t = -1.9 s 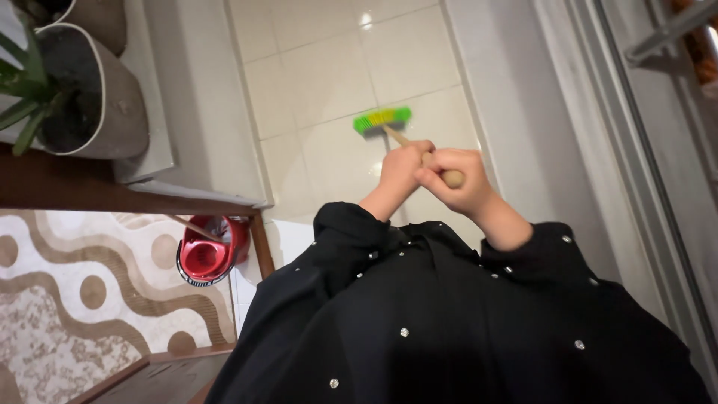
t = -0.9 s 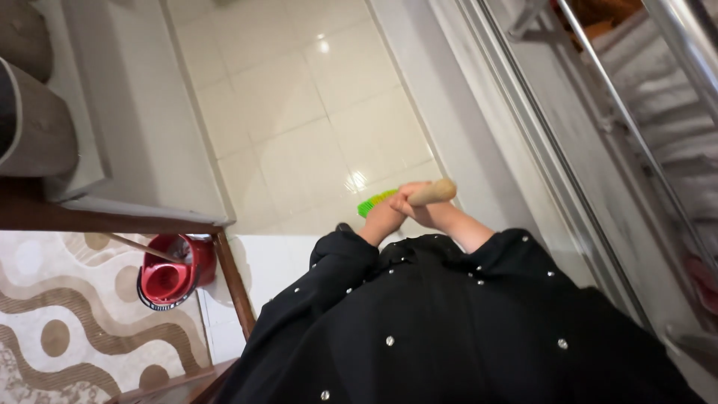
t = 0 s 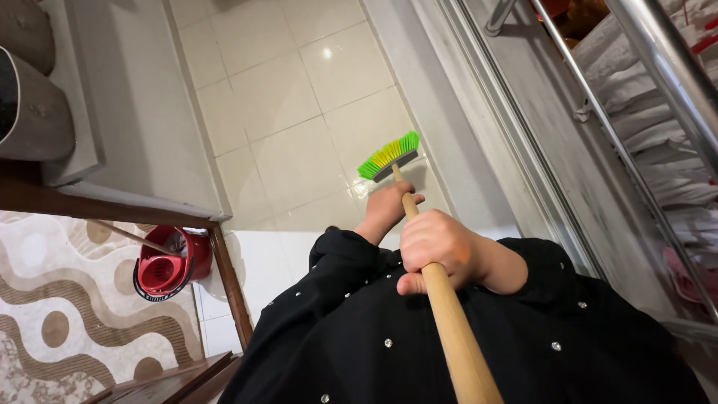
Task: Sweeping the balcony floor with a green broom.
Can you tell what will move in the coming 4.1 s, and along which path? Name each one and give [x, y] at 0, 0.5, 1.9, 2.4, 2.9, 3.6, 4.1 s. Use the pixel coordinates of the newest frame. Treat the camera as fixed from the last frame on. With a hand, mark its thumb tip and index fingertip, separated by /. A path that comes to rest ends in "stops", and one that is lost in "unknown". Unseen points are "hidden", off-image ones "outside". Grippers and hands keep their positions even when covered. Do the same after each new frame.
green broom with wooden handle: [409, 205] [376, 179] [398, 152] [368, 148] [230, 136] [332, 190] [381, 208]
left hand: [421, 198]/[410, 194] [395, 181]/[387, 177] [410, 187]/[408, 185] [381, 164]/[382, 157] [265, 150]/[265, 145] [347, 192]/[338, 191] [402, 222]/[397, 218]
right hand: [395, 290]/[427, 266] [350, 241]/[381, 218] [360, 154]/[379, 163] [354, 127]/[366, 135] [255, 159]/[261, 154] [336, 191]/[346, 191] [336, 228]/[358, 220]

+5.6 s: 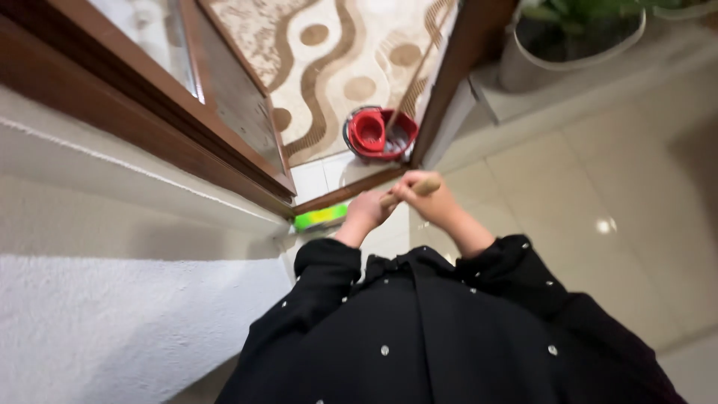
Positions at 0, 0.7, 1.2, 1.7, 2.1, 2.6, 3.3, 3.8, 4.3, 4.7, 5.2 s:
green broom with wooden handle: [388, 200] [372, 240] [342, 370] outside outside outside outside outside outside outside outside
left hand: [398, 202]/[391, 203] [381, 231]/[374, 238] [354, 341]/[350, 348] outside outside outside outside outside outside outside outside
right hand: [394, 186]/[398, 191] [379, 238]/[383, 238] [343, 338]/[355, 338] outside outside outside outside outside outside outside outside

